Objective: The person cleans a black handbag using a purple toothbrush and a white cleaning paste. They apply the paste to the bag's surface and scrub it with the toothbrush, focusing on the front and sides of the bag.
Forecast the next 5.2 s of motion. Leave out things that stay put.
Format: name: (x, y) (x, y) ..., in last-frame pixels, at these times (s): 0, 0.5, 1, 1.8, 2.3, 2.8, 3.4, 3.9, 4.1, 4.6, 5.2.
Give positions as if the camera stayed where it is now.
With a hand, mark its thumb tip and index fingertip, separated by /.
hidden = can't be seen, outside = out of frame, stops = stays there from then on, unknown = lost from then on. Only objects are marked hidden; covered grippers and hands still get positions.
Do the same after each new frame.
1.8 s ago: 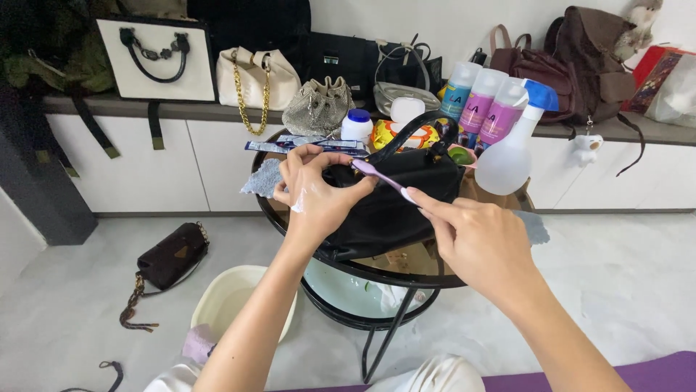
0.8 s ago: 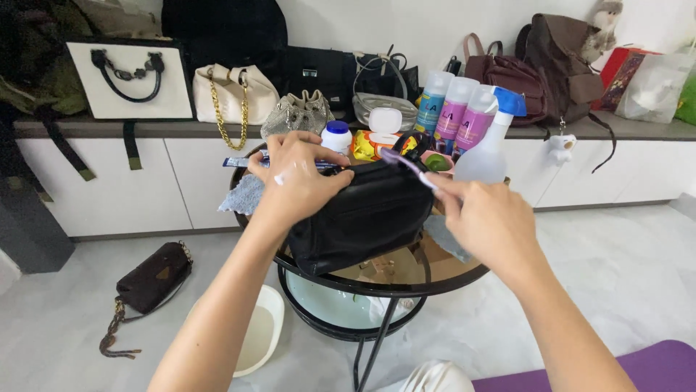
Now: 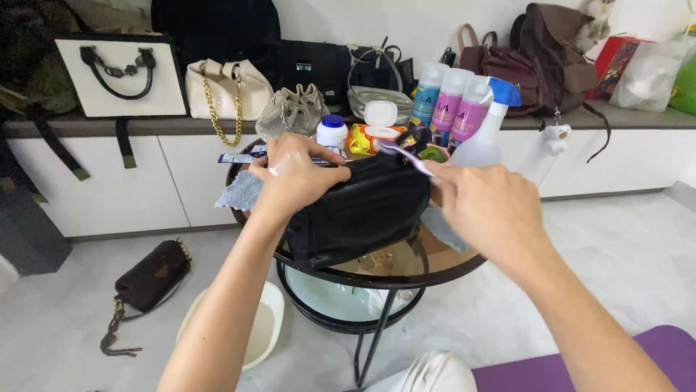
purple toothbrush: (422, 167) (388, 191) (424, 175) (432, 189) (407, 189) (370, 198) (375, 197) (372, 197) (405, 185) (374, 171) (368, 178)
left hand: (349, 172)/(341, 164) (351, 177)/(340, 167) (353, 177)/(340, 167) (337, 175)/(327, 164) (343, 208)/(305, 154) (333, 217)/(296, 157) (330, 208)/(296, 162) (339, 209)/(296, 164) (332, 211)/(294, 167) (333, 209)/(292, 172) (333, 208)/(291, 173)
right hand: (446, 181)/(427, 168) (415, 208)/(395, 193) (452, 201)/(433, 185) (463, 205)/(444, 189) (437, 209)/(413, 193) (393, 214)/(374, 204) (401, 213)/(374, 196) (387, 205)/(368, 189) (432, 206)/(406, 184) (409, 189)/(385, 164) (399, 194)/(380, 173)

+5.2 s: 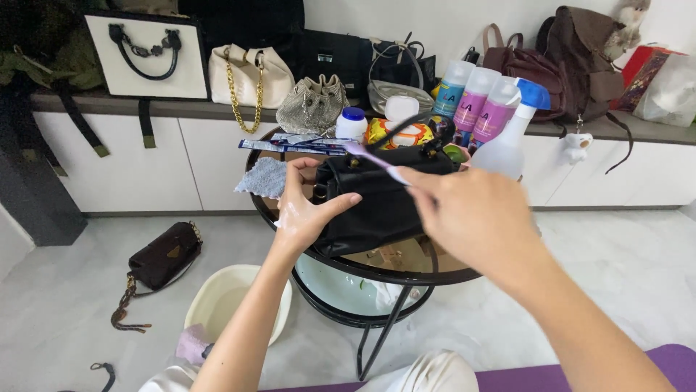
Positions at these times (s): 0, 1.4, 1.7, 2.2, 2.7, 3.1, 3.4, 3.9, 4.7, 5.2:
purple toothbrush: (394, 173) (393, 171) (409, 159) (410, 172) (390, 174) (397, 190) (414, 203) (432, 192) (396, 188) (409, 174)
left hand: (354, 201)/(314, 164) (356, 197)/(312, 167) (359, 193)/(318, 169) (333, 134)/(344, 141) (347, 155)/(350, 152) (346, 158)/(348, 157) (349, 159)/(352, 156) (357, 155)/(355, 150) (376, 144)/(367, 147) (369, 139)/(365, 140)
right hand: (425, 190)/(406, 169) (423, 183)/(408, 169) (436, 176)/(419, 163) (429, 188)/(413, 174) (413, 193)/(398, 177) (426, 214)/(408, 196) (441, 218)/(425, 204) (455, 208)/(440, 190) (424, 201)/(403, 190) (439, 187)/(418, 179)

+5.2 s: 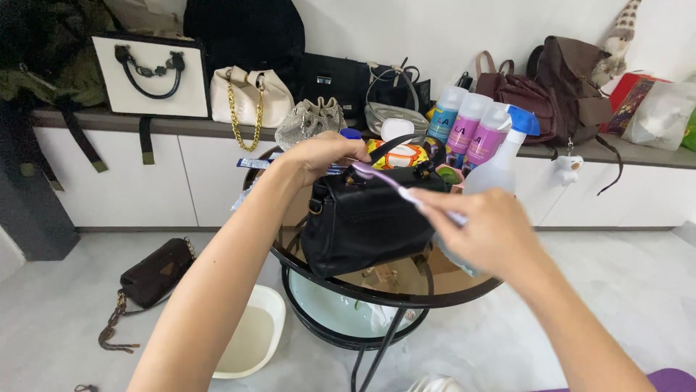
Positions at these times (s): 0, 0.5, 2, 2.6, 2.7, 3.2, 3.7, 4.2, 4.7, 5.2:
purple toothbrush: (406, 193) (390, 199) (407, 213) (415, 232) (417, 210) (404, 201) (412, 186) (438, 179) (423, 202) (411, 191)
left hand: (367, 158)/(363, 159) (363, 147)/(359, 149) (347, 149)/(348, 154) (347, 146)/(347, 149) (348, 147)/(345, 150) (352, 146)/(347, 148) (354, 150)/(351, 154) (353, 150)/(358, 156) (362, 148)/(353, 154) (360, 149)/(351, 152)
right hand: (434, 206)/(414, 198) (419, 211)/(401, 204) (428, 234)/(412, 217) (446, 250)/(423, 231) (443, 230)/(422, 209) (427, 214)/(411, 206) (434, 202)/(416, 183) (469, 193)/(451, 179) (454, 218)/(429, 203) (438, 209)/(414, 190)

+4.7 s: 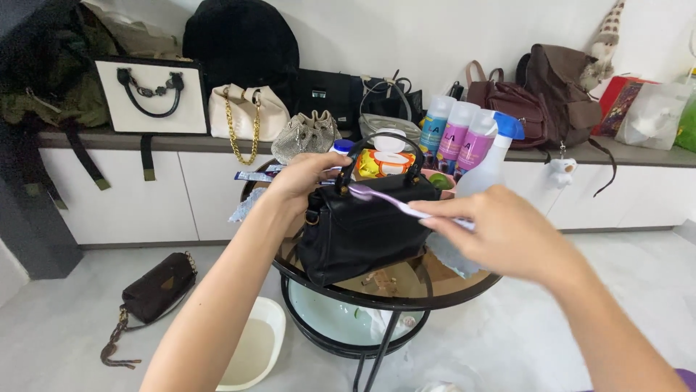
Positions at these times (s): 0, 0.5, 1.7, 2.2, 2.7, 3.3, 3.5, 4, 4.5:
purple toothbrush: (407, 209) (395, 199) (375, 210) (370, 207) (357, 205) (364, 217) (350, 205) (365, 203) (362, 210)
left hand: (351, 160)/(343, 166) (349, 161)/(341, 164) (321, 187)/(312, 182) (312, 188)/(310, 173) (319, 185)/(309, 179) (317, 187)/(308, 181) (318, 187)/(308, 182) (317, 187)/(305, 184) (319, 182)/(306, 177)
right hand: (436, 223)/(413, 210) (420, 215)/(398, 198) (392, 222)/(377, 202) (385, 221)/(370, 200) (371, 218)/(355, 196) (381, 233)/(367, 211) (366, 220)/(352, 198) (383, 224)/(368, 199) (386, 231)/(367, 211)

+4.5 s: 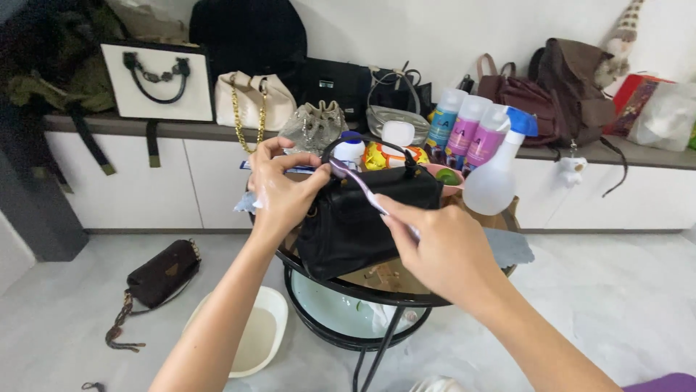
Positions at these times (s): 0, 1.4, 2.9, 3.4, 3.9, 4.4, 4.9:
purple toothbrush: (373, 199) (403, 193) (409, 182) (389, 194) (413, 176) (415, 180) (408, 180)
left hand: (328, 170)/(316, 165) (362, 159)/(351, 157) (366, 157)/(355, 163) (364, 158)/(354, 162) (360, 152)/(352, 156) stops
right hand: (396, 221)/(377, 201) (431, 204)/(412, 193) (433, 197)/(418, 182) (413, 204)/(397, 196) (437, 185)/(420, 179) (437, 185)/(424, 183) (431, 186)/(417, 181)

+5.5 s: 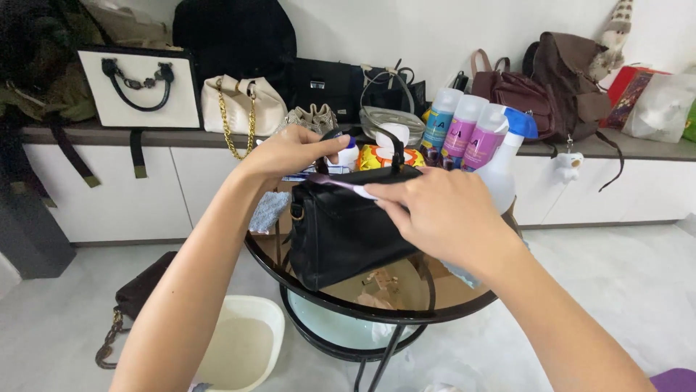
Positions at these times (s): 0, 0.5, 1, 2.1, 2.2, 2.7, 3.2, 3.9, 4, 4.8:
purple toothbrush: (363, 191) (346, 172) (381, 199) (388, 213) (386, 214) (426, 206) (423, 203) (432, 222) (450, 213) (392, 232)
left hand: (347, 145)/(336, 165) (356, 154)/(344, 172) (365, 153)/(357, 172) (360, 146)/(352, 168) (358, 147)/(350, 169) (351, 151)/(335, 178) (348, 152)/(330, 179) (355, 146)/(342, 176) stops
right hand: (388, 198)/(373, 193) (373, 177)/(366, 191) (412, 207)/(390, 200) (415, 227)/(395, 210) (412, 225)/(391, 213) (451, 220)/(434, 212) (443, 216)/(434, 215) (461, 239)/(442, 229) (472, 233)/(462, 221) (420, 252)/(398, 237)

